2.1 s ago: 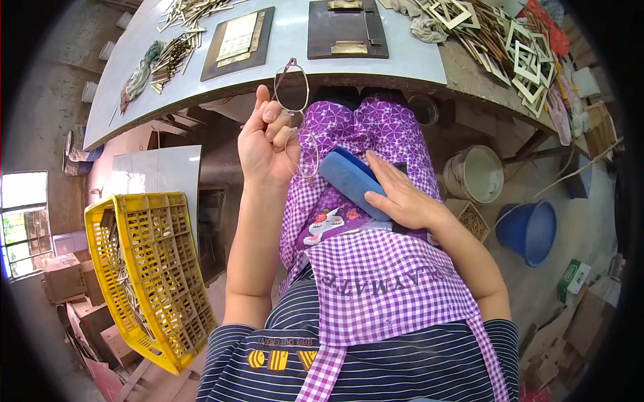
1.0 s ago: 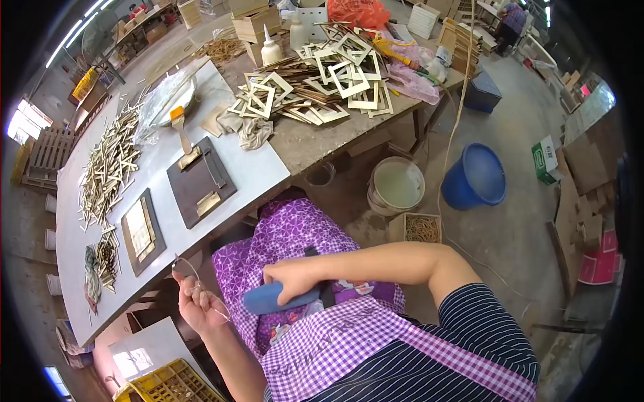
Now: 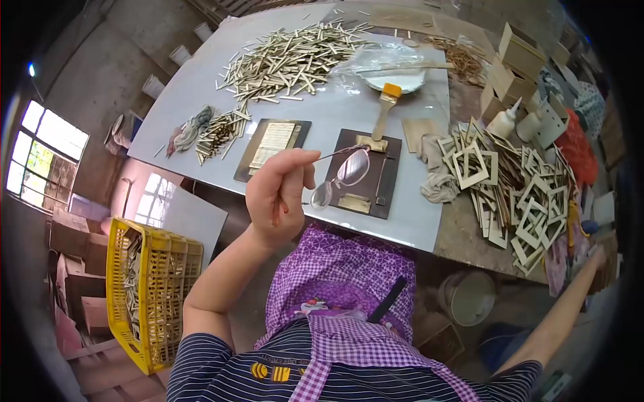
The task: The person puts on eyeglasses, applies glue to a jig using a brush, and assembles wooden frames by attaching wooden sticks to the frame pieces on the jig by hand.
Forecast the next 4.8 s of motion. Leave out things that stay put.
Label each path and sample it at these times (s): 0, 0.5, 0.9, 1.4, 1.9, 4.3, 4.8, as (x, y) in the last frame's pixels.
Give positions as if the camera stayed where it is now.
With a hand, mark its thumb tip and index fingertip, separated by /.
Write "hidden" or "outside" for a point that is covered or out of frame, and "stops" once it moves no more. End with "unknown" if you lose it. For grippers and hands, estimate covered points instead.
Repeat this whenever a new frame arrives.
pink metal eyeglasses: (337, 181) (446, 131) (414, 138) (376, 145) (347, 220) hidden hidden
blue glasses case: (586, 239) (588, 219) stops
left hand: (299, 166)/(313, 150) (416, 140)/(417, 113) (370, 171)/(379, 137) (315, 114)/(336, 113) (390, 225)/(394, 218) unknown
right hand: (603, 238)/(600, 237) (443, 214)/(452, 194) (492, 192)/(498, 183) (388, 199)/(389, 185) (404, 177)/(395, 163) unknown

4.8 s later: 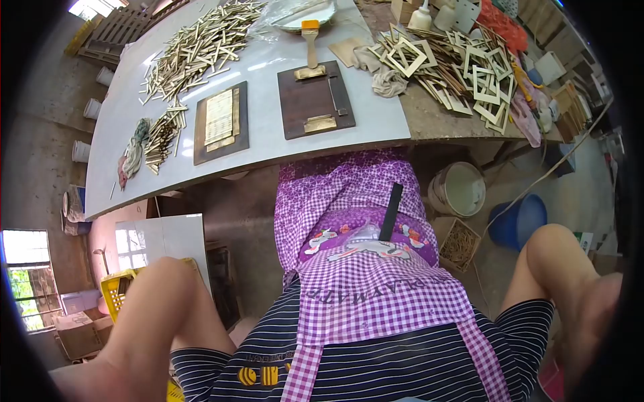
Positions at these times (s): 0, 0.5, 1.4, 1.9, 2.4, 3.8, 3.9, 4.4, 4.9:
pink metal eyeglasses: hidden hidden hidden hidden hidden (373, 44) (390, 78) (418, 150) (410, 137)

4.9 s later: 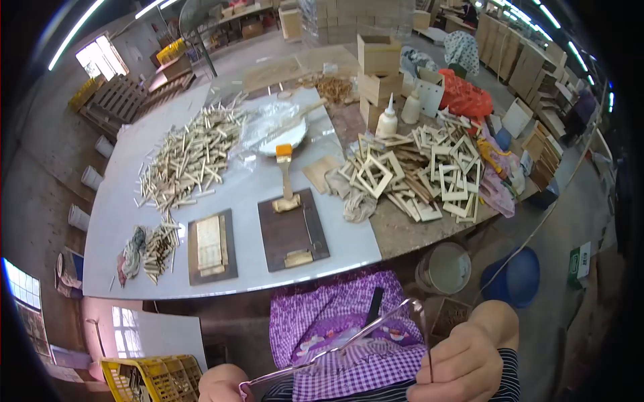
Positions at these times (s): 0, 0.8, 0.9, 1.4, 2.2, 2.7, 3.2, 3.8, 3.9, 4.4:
pink metal eyeglasses: (337, 349) (307, 329) (307, 358) (304, 327) (330, 293) (349, 267) (347, 394) hidden hidden hidden
left hand: outside outside outside outside outside (177, 359)/(173, 359) outside unknown
right hand: outside outside/(467, 400) outside outside outside (506, 324)/(511, 337) unknown

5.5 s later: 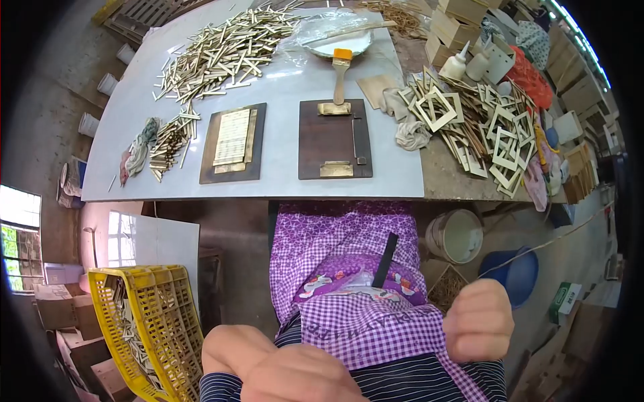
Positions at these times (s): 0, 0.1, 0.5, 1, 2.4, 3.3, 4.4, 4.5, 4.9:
orange-bristled glue brush: (340, 74) (340, 74) (340, 74) (340, 74) (359, 64) stops
left hand: outside outside (262, 269)/(252, 249) (129, 128)/(236, 119) outside/(469, 45) (211, 259)/(269, 216) unknown
right hand: (454, 344)/(455, 350) (438, 301)/(442, 305) (389, 172)/(384, 162) (350, 85)/(347, 76) (359, 78)/(351, 70) (361, 78)/(355, 74) (454, 51)/outside (469, 66)/outside (529, 161)/(515, 25)

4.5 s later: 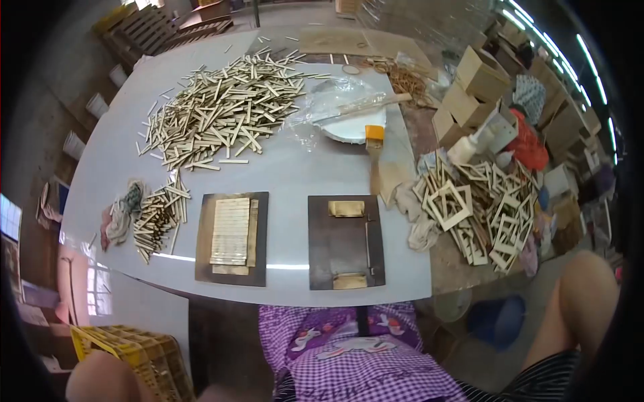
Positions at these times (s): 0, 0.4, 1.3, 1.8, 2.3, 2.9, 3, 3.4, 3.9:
rectangular wooden frame piece: (450, 205) (450, 205) (450, 205) (450, 205) (450, 205) (450, 205) (450, 205) (452, 204) (370, 241)
flat wooden stick: hidden hidden hidden hidden hidden hidden hidden (226, 202) (266, 207)

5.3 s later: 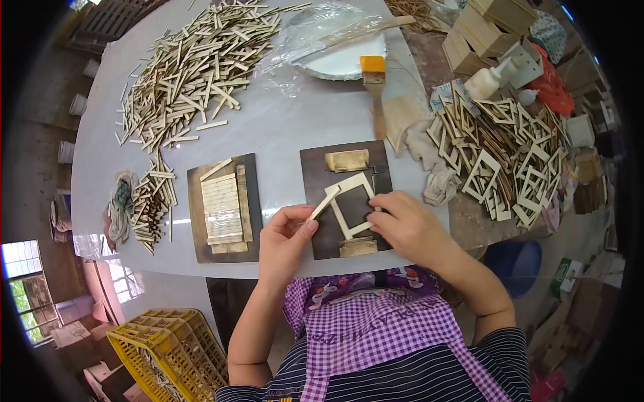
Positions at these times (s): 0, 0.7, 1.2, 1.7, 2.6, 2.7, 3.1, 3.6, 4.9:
flat wooden stick: (324, 204) (338, 203) (331, 207) (320, 198) (317, 197) (318, 197) (325, 193) (339, 194) (414, 193)
left hand: (315, 223)/(312, 215) (328, 221)/(326, 211) (323, 219)/(321, 210) (316, 216)/(316, 206) (314, 213)/(314, 205) (314, 213)/(315, 205) (316, 215)/(316, 205) (327, 216)/(326, 202) (404, 217)/(402, 205)
right hand: (379, 230)/(375, 219) (371, 230)/(377, 218) (365, 223)/(372, 212) (495, 380)/(481, 378) (427, 399)/(427, 380) (445, 396)/(440, 378) (400, 313)/(408, 308) (424, 195)/(429, 187) (415, 195)/(432, 195)

